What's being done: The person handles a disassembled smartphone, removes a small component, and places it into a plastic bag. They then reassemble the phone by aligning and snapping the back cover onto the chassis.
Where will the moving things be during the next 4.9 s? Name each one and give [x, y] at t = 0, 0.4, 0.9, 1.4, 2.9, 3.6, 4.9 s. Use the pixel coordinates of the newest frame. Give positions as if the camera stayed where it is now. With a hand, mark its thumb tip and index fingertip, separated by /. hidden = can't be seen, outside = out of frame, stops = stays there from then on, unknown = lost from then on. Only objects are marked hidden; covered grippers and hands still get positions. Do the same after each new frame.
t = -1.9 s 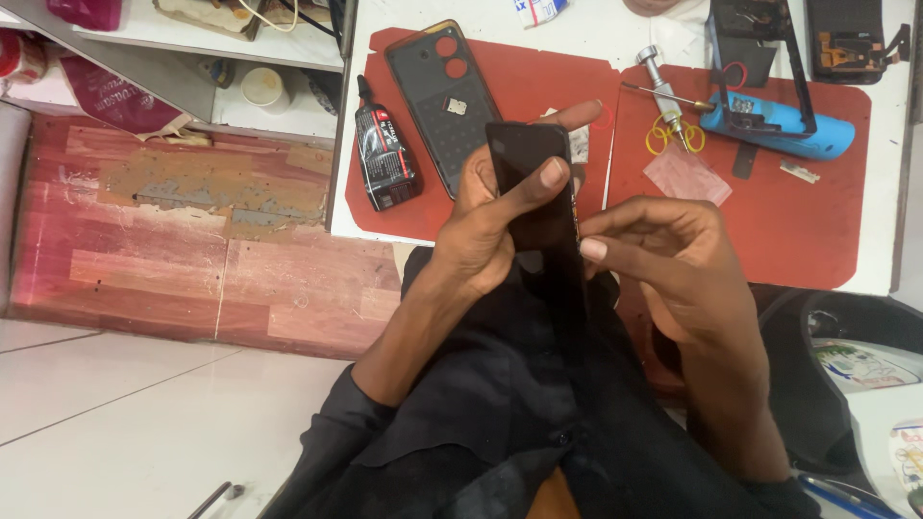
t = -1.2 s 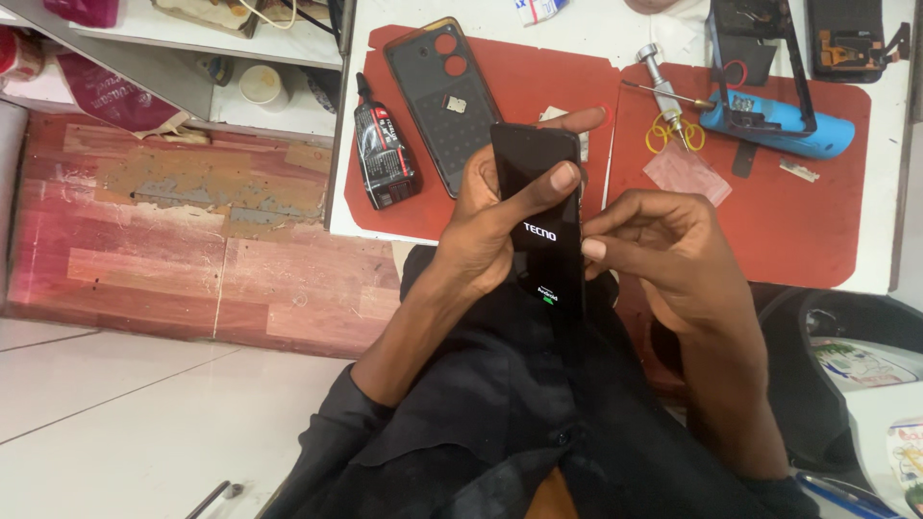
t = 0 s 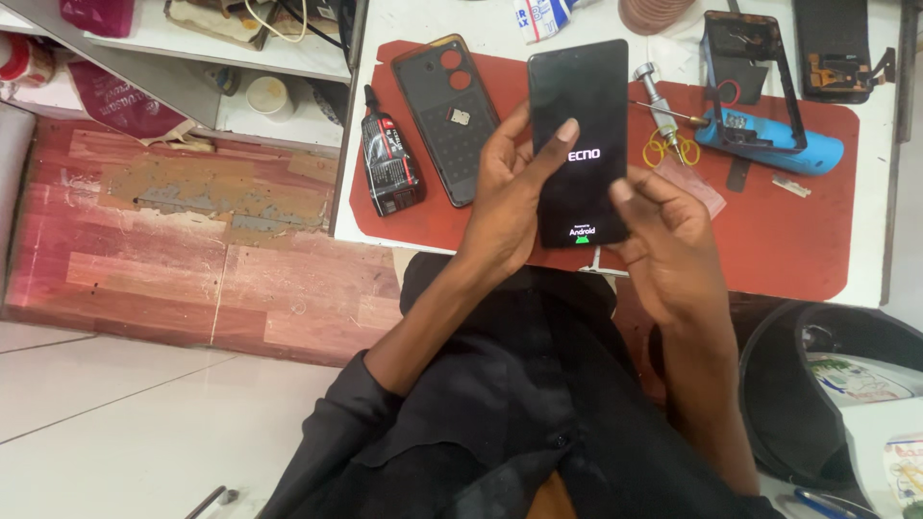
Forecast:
black smartphone without back cover: [581, 144] [520, 153] [488, 145] [450, 122] [602, 168] [601, 169] [622, 156]
small black and silver phone component: hidden hidden [569, 231] [565, 167] [491, 160] stops
left hand: [565, 123]/[571, 95] [481, 123]/[538, 89] [432, 126]/[509, 91] [416, 93]/[434, 58] [598, 115]/[616, 102] [555, 88]/[586, 97] [564, 101]/[568, 74]
right hand: [626, 188]/[599, 166] [622, 244]/[598, 172] [570, 258]/[590, 181] [580, 170]/[585, 142] [634, 149]/[622, 137] [631, 154]/[626, 142] [662, 142]/[646, 143]

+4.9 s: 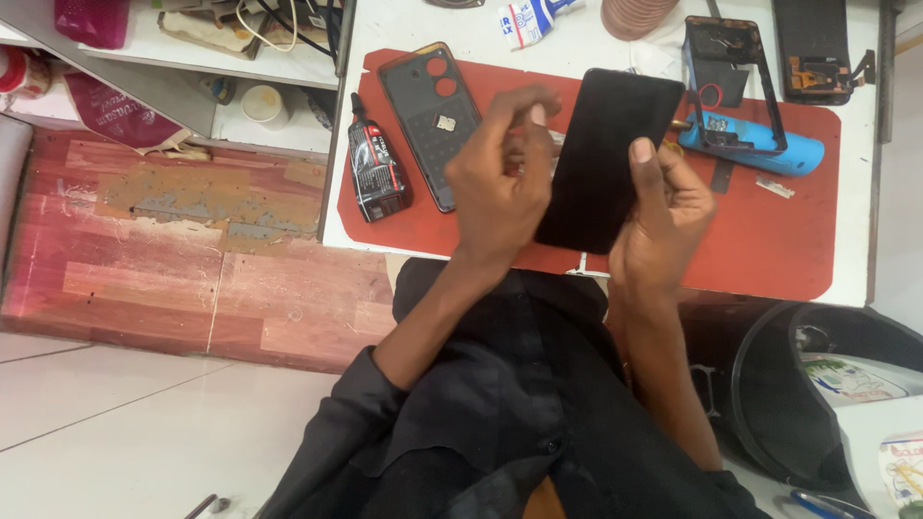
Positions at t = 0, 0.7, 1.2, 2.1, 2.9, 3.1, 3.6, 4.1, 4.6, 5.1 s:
black smartphone without back cover: [606, 161] [605, 168] [603, 172] [592, 180] [573, 178] [575, 184] [572, 187] [568, 192] [572, 200] [569, 213]
left hand: [544, 108]/[548, 82] [561, 125]/[562, 99] [574, 132]/[571, 123] [543, 120]/[547, 164] [557, 186]/[559, 137] [560, 196]/[563, 139] [564, 207]/[558, 147] [555, 208]/[553, 150] [565, 219]/[565, 161] [552, 214]/[562, 160]
right hand: [644, 147]/[629, 148] [640, 146]/[624, 144] [632, 152]/[618, 147] [623, 158]/[614, 151] [617, 166]/[660, 151] [601, 173]/[656, 151] [590, 174]/[644, 120] [582, 174]/[654, 86] [599, 177]/[677, 100] [615, 187]/[668, 110]

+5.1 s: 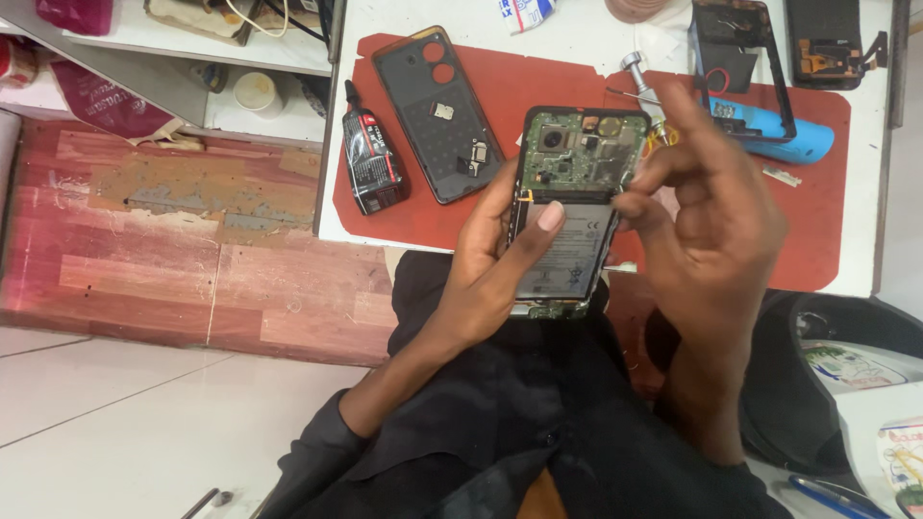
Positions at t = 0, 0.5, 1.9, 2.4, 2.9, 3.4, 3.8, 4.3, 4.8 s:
black smartphone without back cover: [571, 211] [586, 217] [573, 209] [566, 213] [556, 219] [566, 229] [595, 236] [601, 291] [598, 280]
left hand: [553, 212]/[564, 154] [568, 228]/[579, 179] [560, 213]/[567, 162] [551, 210]/[561, 161] [554, 192]/[563, 166] [562, 202]/[568, 183] [538, 207]/[568, 169] [562, 265]/[559, 252] [567, 239]/[577, 223]
right hand: [620, 183]/[677, 102] [628, 209]/[636, 156] [610, 191]/[606, 145] [600, 188]/[601, 143] [594, 195]/[594, 153] [615, 160]/[591, 151] [651, 147]/[612, 161] [579, 177]/[548, 205] [620, 186]/[592, 172]

